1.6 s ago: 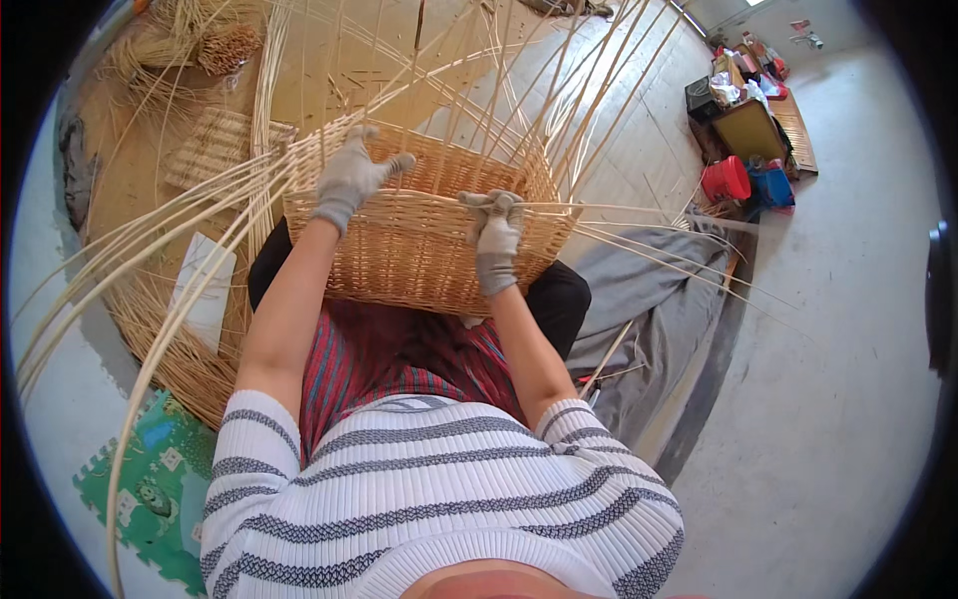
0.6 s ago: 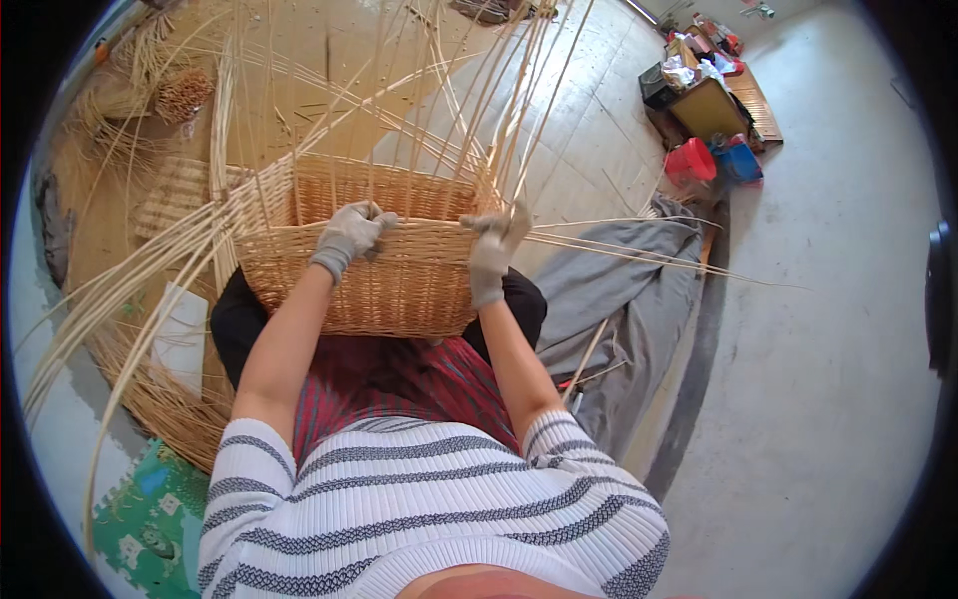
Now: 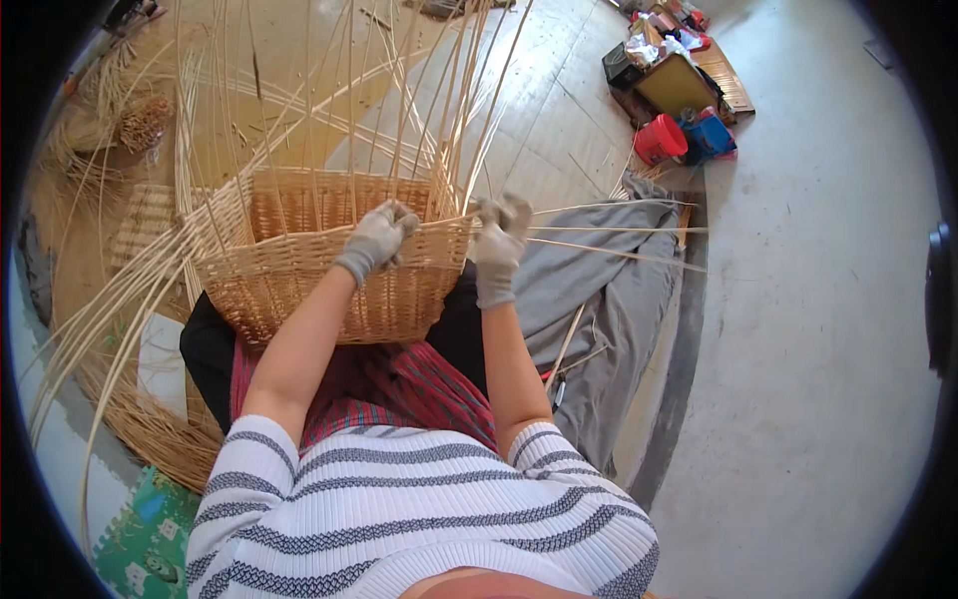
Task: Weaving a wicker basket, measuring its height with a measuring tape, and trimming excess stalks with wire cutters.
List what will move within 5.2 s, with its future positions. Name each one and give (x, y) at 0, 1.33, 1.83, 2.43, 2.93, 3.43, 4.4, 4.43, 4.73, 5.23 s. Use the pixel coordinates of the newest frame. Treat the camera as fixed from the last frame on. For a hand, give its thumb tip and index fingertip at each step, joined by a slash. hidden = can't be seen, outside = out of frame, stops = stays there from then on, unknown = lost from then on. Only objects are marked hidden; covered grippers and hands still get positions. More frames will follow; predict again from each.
left hand: (409, 206)/(404, 214) (211, 278)/(193, 255) (218, 285)/(199, 248) (221, 292)/(205, 259) (233, 251)/(221, 231) (260, 228)/(257, 229) (322, 210)/(316, 220) (323, 208)/(317, 218) (315, 195)/(312, 203) (385, 203)/(378, 217)
right hand: (481, 197)/(501, 183) (287, 247)/(285, 232) (213, 166)/(256, 150) (218, 175)/(207, 175) (344, 223)/(364, 213) (313, 156)/(321, 129) (385, 167)/(391, 142) (407, 177)/(414, 157) (419, 207)/(414, 202) (432, 146)/(467, 104)

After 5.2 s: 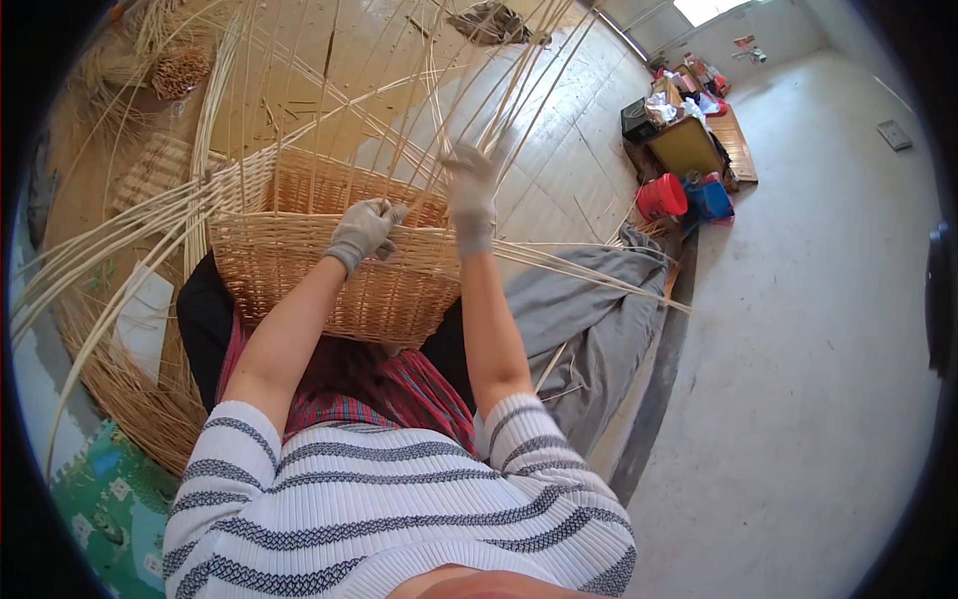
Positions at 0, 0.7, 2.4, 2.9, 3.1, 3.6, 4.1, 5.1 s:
left hand: (404, 210)/(394, 222) (452, 241)/(460, 223) (236, 215)/(222, 208) (260, 219)/(235, 211) (252, 209)/(243, 208) (248, 210)/(250, 223) (304, 198)/(299, 214) (371, 205)/(360, 219)
right hand: (467, 166)/(507, 134) (518, 216)/(527, 204) (348, 201)/(350, 201) (322, 178)/(322, 175) (245, 108)/(246, 94) (362, 191)/(382, 174) (357, 163)/(362, 137) (417, 155)/(438, 126)

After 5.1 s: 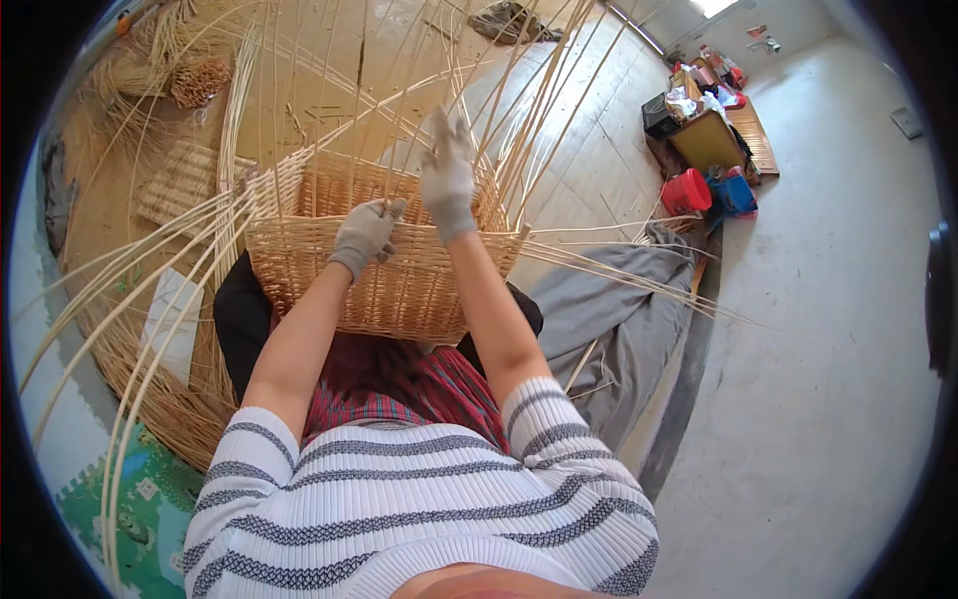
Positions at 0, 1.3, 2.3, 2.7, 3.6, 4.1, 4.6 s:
left hand: (406, 207)/(395, 221) (281, 236)/(265, 228) (269, 246)/(267, 226) (306, 214)/(307, 212) (374, 205)/(373, 217) (392, 206)/(359, 212) (436, 220)/(424, 230)
right hand: (451, 157)/(472, 129) (473, 241)/(504, 217) (405, 210)/(413, 199) (345, 125)/(352, 75) (411, 164)/(410, 144) (483, 243)/(470, 234) (504, 199)/(528, 182)

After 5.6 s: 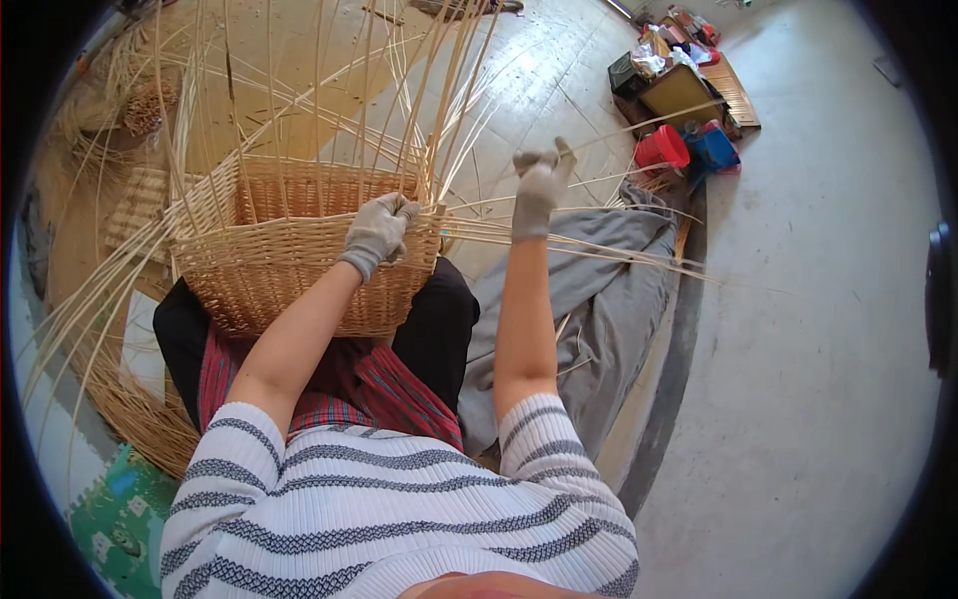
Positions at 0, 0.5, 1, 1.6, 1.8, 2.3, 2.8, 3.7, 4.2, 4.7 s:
rectangular wicker basket: (307, 246) (308, 246) (309, 248) (298, 249) (282, 255) (275, 250) (293, 242) (320, 242) (299, 244) (305, 244)
left hand: (415, 205)/(406, 205) (419, 246)/(436, 200) (350, 190)/(355, 192) (216, 260)/(218, 253) (151, 271)/(152, 268) (134, 237)/(136, 214) (186, 246)/(181, 228) (211, 228)/(207, 221) (192, 244)/(193, 240) (259, 209)/(259, 226)
right hand: (524, 153)/(528, 145) (518, 215)/(531, 196) (417, 214)/(441, 200) (446, 189)/(458, 183) (329, 214)/(336, 197) (180, 373)/(182, 359) (307, 206)/(306, 203) (224, 112)/(229, 79) (344, 215)/(351, 212) (298, 144)/(311, 101)

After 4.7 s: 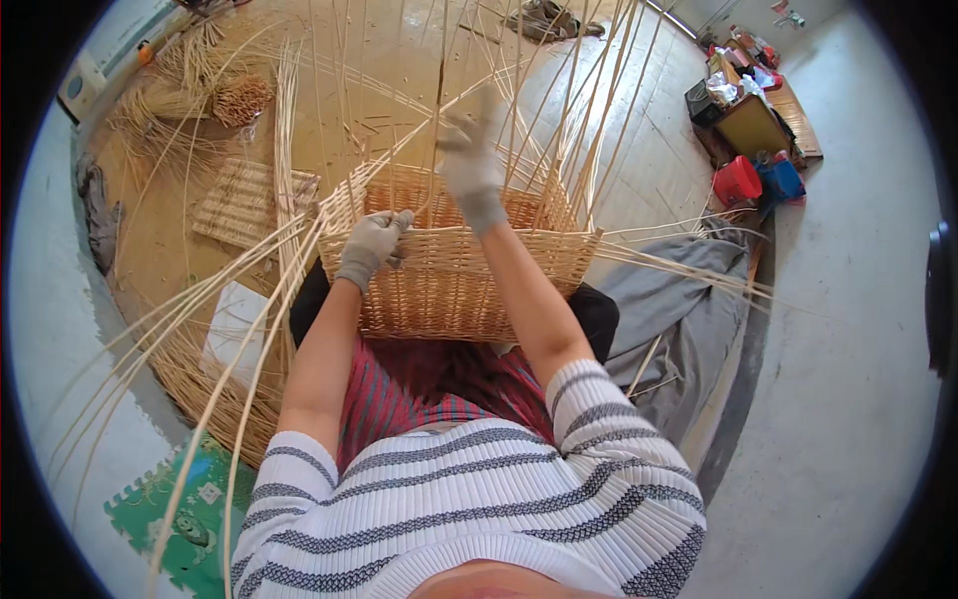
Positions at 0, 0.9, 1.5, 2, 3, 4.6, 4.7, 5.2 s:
left hand: (412, 217)/(407, 233) (486, 211)/(475, 198) (548, 229)/(541, 224) (329, 258)/(313, 239) (328, 265)/(313, 232) (396, 213)/(370, 201) (390, 211)/(370, 209) (444, 206)/(439, 226)
right hand: (469, 162)/(488, 124) (595, 258)/(601, 251) (626, 262)/(633, 247) (336, 194)/(375, 172) (352, 148)/(331, 159) (497, 232)/(499, 224) (494, 225)/(502, 219) (488, 142)/(510, 98)

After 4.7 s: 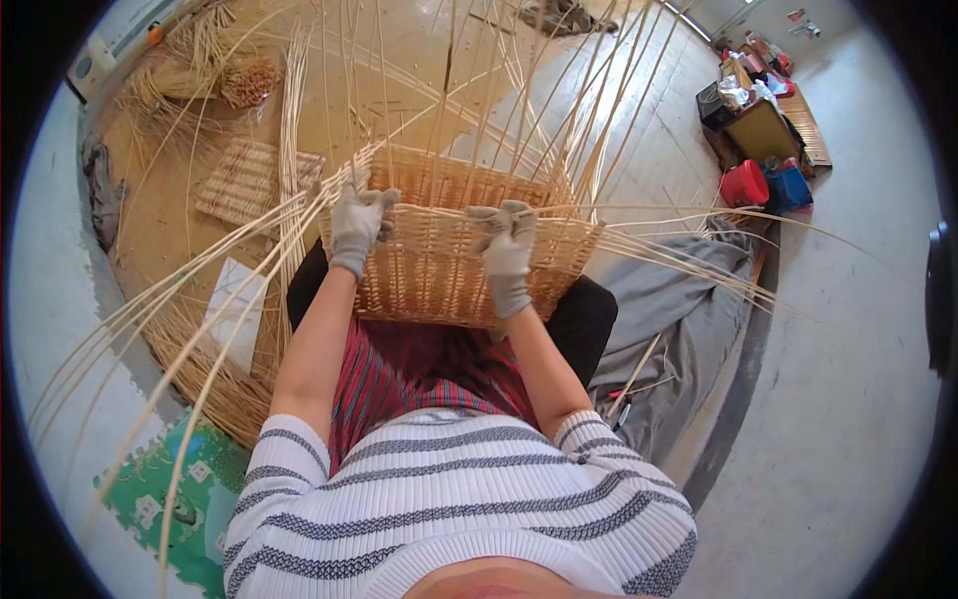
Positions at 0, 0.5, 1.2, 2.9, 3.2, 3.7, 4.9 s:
left hand: (392, 192)/(372, 191) (446, 190)/(440, 210) (512, 206)/(502, 212) (301, 258)/(306, 251) (319, 231)/(322, 221) (314, 225)/(318, 196) (362, 203)/(344, 190)
right hand: (495, 211)/(503, 205) (492, 127)/(516, 83) (587, 230)/(596, 227) (258, 302)/(254, 288) (277, 265)/(290, 261) (289, 371)/(291, 360) (378, 137)/(371, 128)

